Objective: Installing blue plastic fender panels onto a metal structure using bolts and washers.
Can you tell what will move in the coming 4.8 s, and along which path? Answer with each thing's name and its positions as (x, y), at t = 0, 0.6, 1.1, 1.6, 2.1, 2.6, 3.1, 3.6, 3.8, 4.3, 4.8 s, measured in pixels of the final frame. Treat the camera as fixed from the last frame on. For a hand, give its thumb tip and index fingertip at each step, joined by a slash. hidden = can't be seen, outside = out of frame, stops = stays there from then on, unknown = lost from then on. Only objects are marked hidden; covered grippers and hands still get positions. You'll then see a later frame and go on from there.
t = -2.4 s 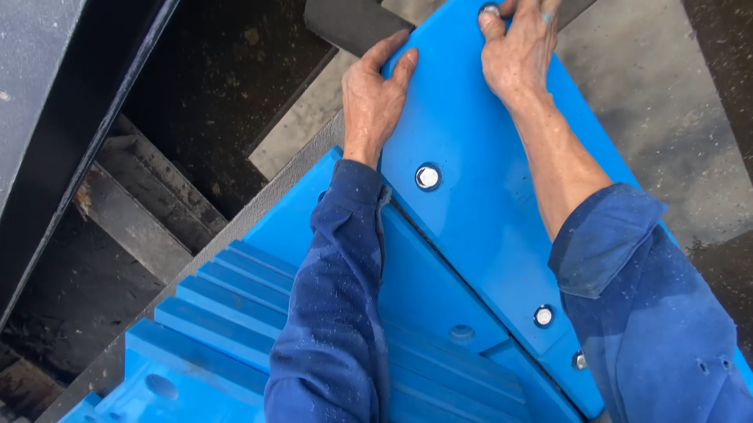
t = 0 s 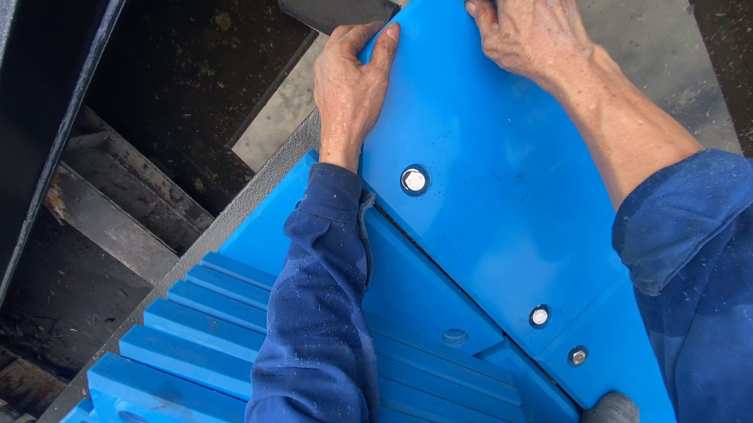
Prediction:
silver hex bolt with washer: hidden (478, 9) outside outside outside outside outside outside outside stops
right hand: (483, 3)/(486, 5) (509, 5)/outside (492, 5)/outside (476, 3)/outside (486, 1)/outside (480, 5)/outside (479, 5)/outside (488, 0)/outside (485, 3)/outside (471, 5)/outside (472, 9)/(492, 3)

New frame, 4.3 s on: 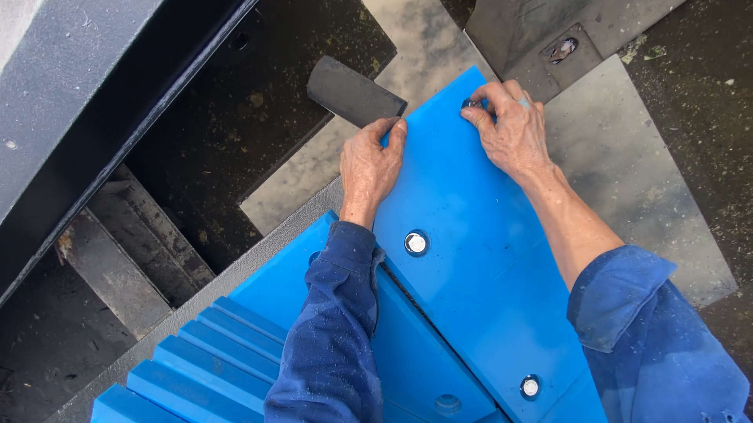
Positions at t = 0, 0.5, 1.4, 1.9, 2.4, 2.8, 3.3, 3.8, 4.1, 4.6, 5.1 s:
left hand: (402, 123)/(400, 122) (401, 127)/(400, 125) (399, 129)/(396, 127) (398, 128)/(397, 117) (400, 124)/(399, 115) (399, 124)/(398, 116) (399, 122)/(398, 114) (399, 121)/(399, 113) (399, 121)/(399, 112) (404, 123)/(401, 115) (423, 116)/(408, 108)

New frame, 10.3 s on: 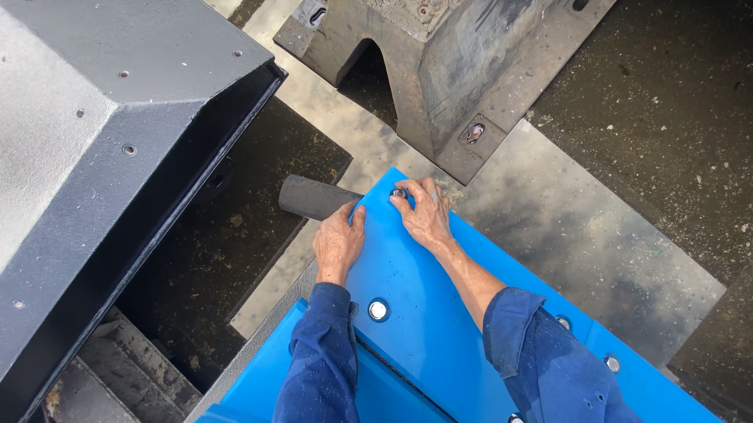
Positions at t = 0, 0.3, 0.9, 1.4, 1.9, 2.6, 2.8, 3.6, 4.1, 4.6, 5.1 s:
silver hex bolt with washer: (399, 194) (400, 185) (396, 195) (396, 191) (394, 190) (394, 188) (393, 186) (398, 173) (398, 173) (405, 186) (406, 186)
left hand: (362, 209)/(353, 206) (359, 210)/(350, 204) (357, 209)/(351, 204) (352, 215)/(349, 201) (350, 212)/(350, 198) (350, 208)/(353, 199) (350, 209)/(352, 199) (351, 206)/(349, 198) (363, 184)/(355, 176) (401, 188)/(394, 180) (400, 192)/(400, 179)
right hand: (394, 201)/(400, 193) (397, 197)/(403, 193) (397, 199)/(406, 195) (392, 195)/(404, 192) (397, 197)/(402, 189) (398, 193)/(403, 185) (396, 193)/(404, 185) (404, 199)/(410, 182) (420, 189)/(439, 185) (420, 202)/(439, 193) (420, 202)/(439, 190)

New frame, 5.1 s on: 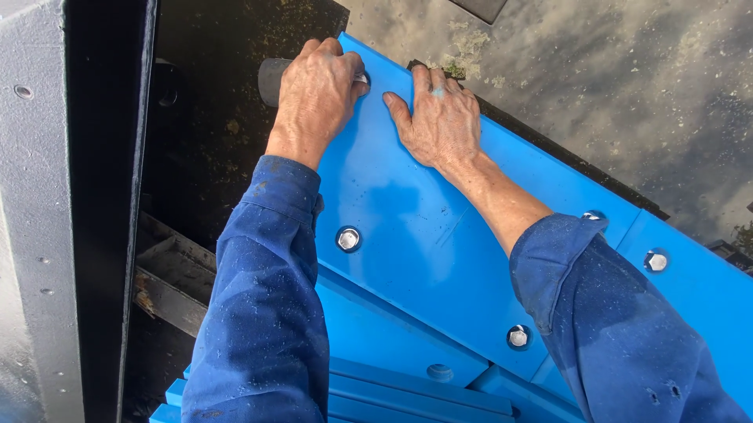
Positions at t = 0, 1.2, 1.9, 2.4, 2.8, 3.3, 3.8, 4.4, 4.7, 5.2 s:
left hand: (361, 87)/(358, 67) (369, 82)/(353, 68) (352, 93)/(365, 72) (361, 86)/(362, 74) (371, 89)/(354, 73) (368, 83)/(345, 71) (364, 82)/(341, 67) (362, 83)/(347, 65) (357, 75)/(352, 55) (360, 79)/(346, 70)

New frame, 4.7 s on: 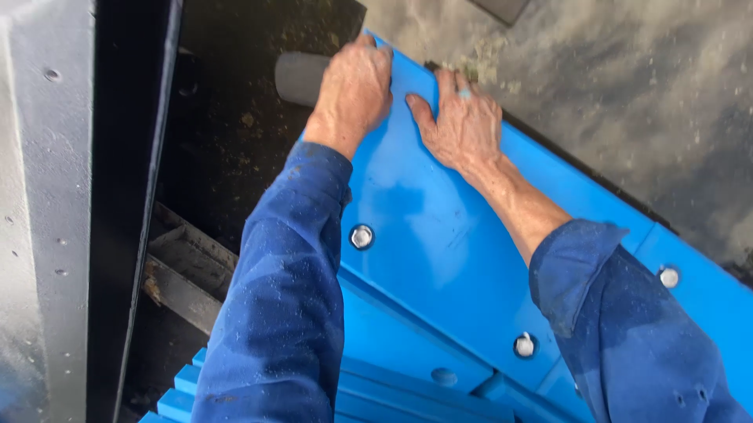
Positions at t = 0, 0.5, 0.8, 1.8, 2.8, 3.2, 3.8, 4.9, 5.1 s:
left hand: (378, 74)/(374, 54) (380, 78)/(367, 69) (368, 86)/(359, 52) (366, 50)/(369, 24) (364, 54)/(364, 27) (357, 54)/(359, 32) (361, 54)/(364, 36) (356, 51)/(360, 33) (361, 52)/(367, 43)
right hand: (411, 90)/(439, 65) (413, 100)/(439, 70) (412, 101)/(424, 64) (381, 86)/(374, 73) (377, 90)/(386, 74) (367, 98)/(380, 76) (374, 95)/(380, 82) stops

